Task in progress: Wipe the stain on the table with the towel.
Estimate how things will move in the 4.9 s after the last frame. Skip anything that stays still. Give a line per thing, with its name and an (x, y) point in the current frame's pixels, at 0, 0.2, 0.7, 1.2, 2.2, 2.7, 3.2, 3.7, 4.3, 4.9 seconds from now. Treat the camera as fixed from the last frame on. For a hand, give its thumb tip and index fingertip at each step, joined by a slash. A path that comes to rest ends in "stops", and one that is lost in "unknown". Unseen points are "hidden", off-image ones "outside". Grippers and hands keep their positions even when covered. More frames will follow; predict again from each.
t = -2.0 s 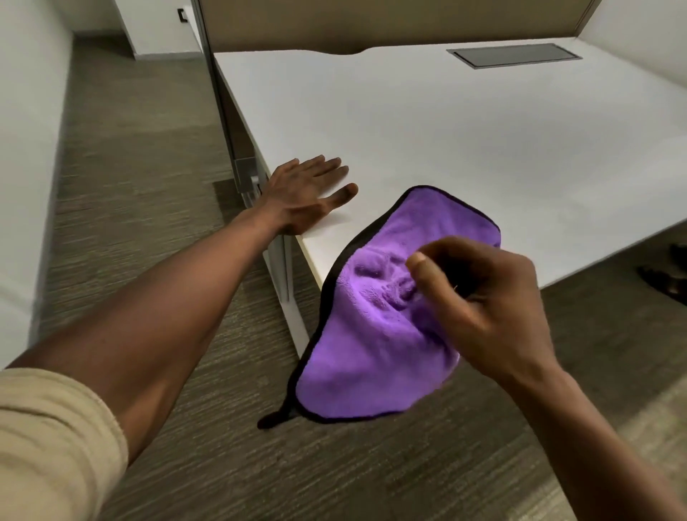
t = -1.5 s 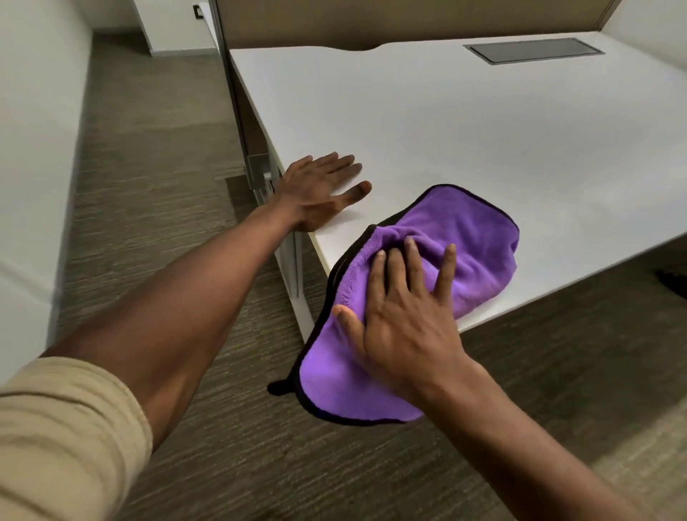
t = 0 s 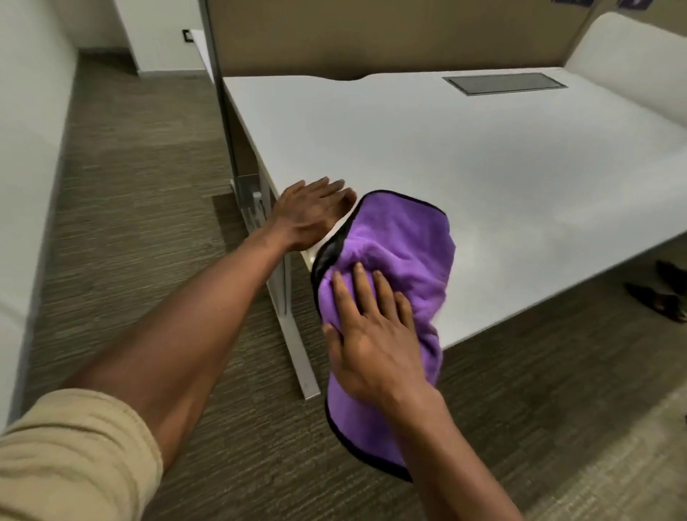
purple towel with black trim: (384, 312) (372, 276) (371, 278) (385, 312) (395, 315) (385, 320) (361, 280) (385, 314) (403, 294) (371, 286)
left hand: (347, 203)/(350, 188) (343, 202)/(347, 187) (344, 194)/(347, 189) (343, 207)/(348, 190) (342, 209)/(346, 189) (351, 206)/(346, 190) (346, 191)/(342, 173) (347, 190)/(338, 163) (349, 198)/(341, 184) (343, 191)/(342, 180)
right hand: (329, 322)/(339, 268) (312, 281)/(327, 234) (309, 287)/(326, 234) (356, 378)/(341, 307) (392, 374)/(386, 325) (355, 375)/(352, 324) (312, 299)/(305, 256) (353, 326)/(368, 273) (364, 285)/(394, 245) (315, 301)/(337, 242)

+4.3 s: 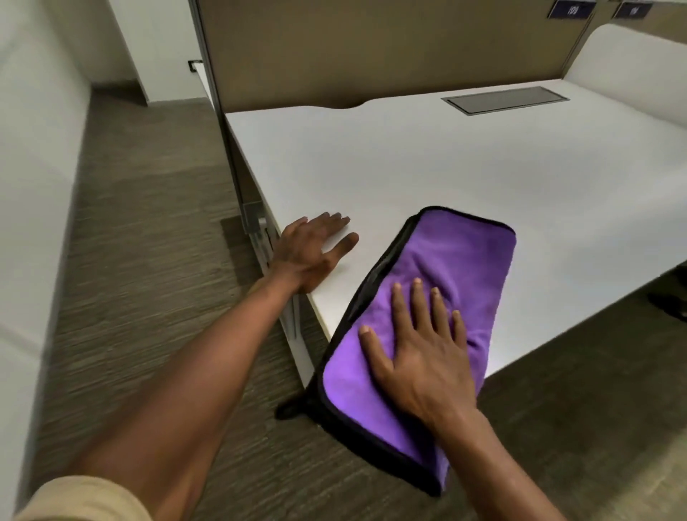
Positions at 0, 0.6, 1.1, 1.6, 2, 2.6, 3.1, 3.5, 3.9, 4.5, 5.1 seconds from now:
purple towel with black trim: (413, 338) (379, 330) (371, 310) (376, 332) (381, 351) (454, 321) (387, 327) (374, 333) (365, 328) (414, 301) (373, 305)
left hand: (354, 236)/(346, 219) (348, 230)/(346, 215) (342, 219)/(343, 209) (344, 222)/(342, 212) (341, 222)/(343, 210) (344, 222)/(343, 208) (345, 224)/(342, 209) (344, 223)/(346, 214) (339, 219)/(341, 208) stops
right hand: (372, 331)/(401, 284) (322, 348)/(343, 284) (313, 327)/(331, 266) (325, 350)/(341, 282) (360, 436)/(347, 380) (454, 388)/(444, 339) (323, 367)/(319, 306) (330, 373)/(313, 318) (320, 350)/(305, 306) (374, 279)/(399, 248) (313, 321)/(331, 266)

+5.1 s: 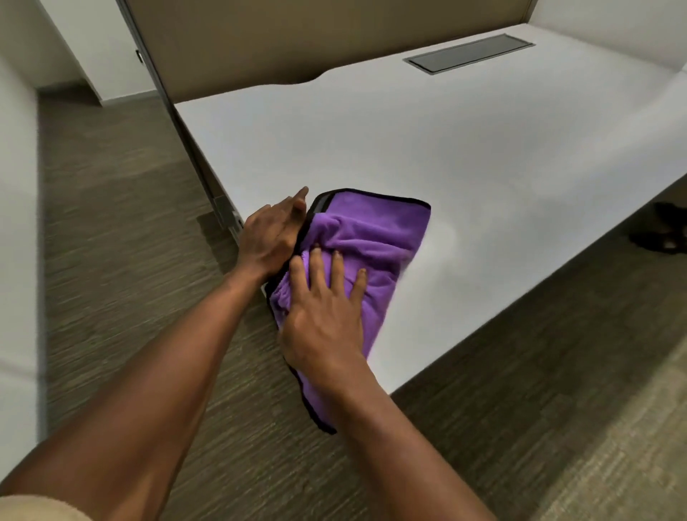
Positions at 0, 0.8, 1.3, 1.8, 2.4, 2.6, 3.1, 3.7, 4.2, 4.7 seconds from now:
purple towel with black trim: (346, 285) (366, 281) (347, 291) (434, 256) (419, 261) (391, 228) (421, 237) (431, 233) (424, 204) (441, 237)
left hand: (299, 200)/(306, 187) (304, 202)/(303, 187) (303, 204)/(299, 186) (306, 205)/(301, 186) (304, 205)/(303, 186) (303, 204)/(302, 186) (303, 208)/(302, 189) (306, 208)/(300, 186) (304, 212)/(299, 186) (307, 214)/(300, 187)
right hand: (286, 310)/(297, 252) (329, 277)/(345, 239) (292, 309)/(301, 260) (416, 248)/(426, 226) (407, 251)/(415, 227) (360, 226)/(368, 198) (409, 236)/(418, 209) (386, 222)/(406, 196) (414, 200)/(418, 183) (408, 238)/(418, 209)

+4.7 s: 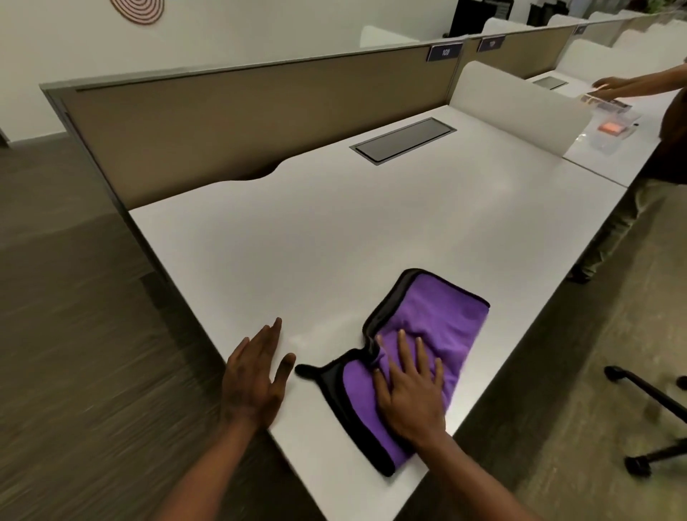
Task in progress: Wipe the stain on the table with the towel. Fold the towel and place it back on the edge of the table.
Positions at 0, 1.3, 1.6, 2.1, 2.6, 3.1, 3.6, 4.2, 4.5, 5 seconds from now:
purple towel with black trim: (406, 363) (364, 356) (352, 376) (349, 377) (354, 373) (353, 379) (352, 378) (352, 380) (355, 357) (356, 326)
left hand: (288, 354)/(277, 321) (297, 349)/(284, 322) (304, 354)/(280, 318) (320, 360)/(301, 355) (320, 361)/(300, 350) (313, 354)/(309, 346) (323, 348)/(310, 345) (309, 340)/(282, 305) (312, 321)/(312, 279) (286, 321)/(302, 299)
right hand: (379, 366)/(383, 333) (335, 372)/(333, 337) (326, 410)/(316, 369) (387, 358)/(402, 341) (384, 356)/(400, 328) (394, 354)/(384, 336) (400, 347)/(389, 336) (394, 352)/(389, 327) (391, 325)/(387, 291) (403, 297)/(390, 267)

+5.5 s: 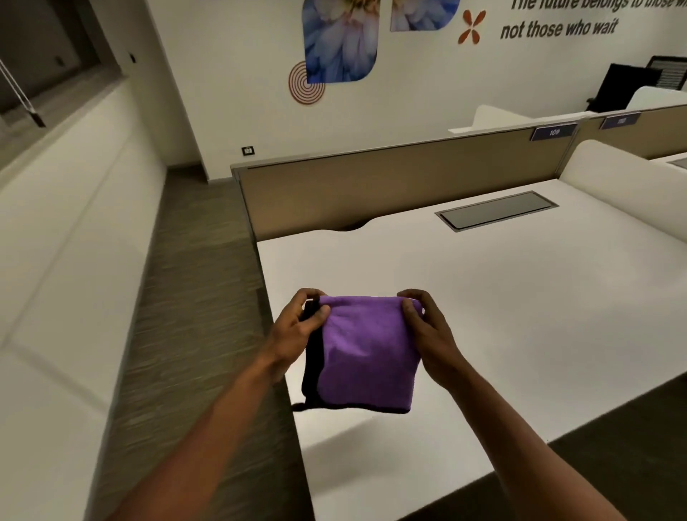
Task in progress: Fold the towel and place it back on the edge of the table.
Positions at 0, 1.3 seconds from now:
purple towel with black trim: (362, 352) (288, 248)
left hand: (330, 307)/(329, 304) (278, 258)/(260, 239)
right hand: (402, 300)/(396, 302) (295, 243)/(301, 233)

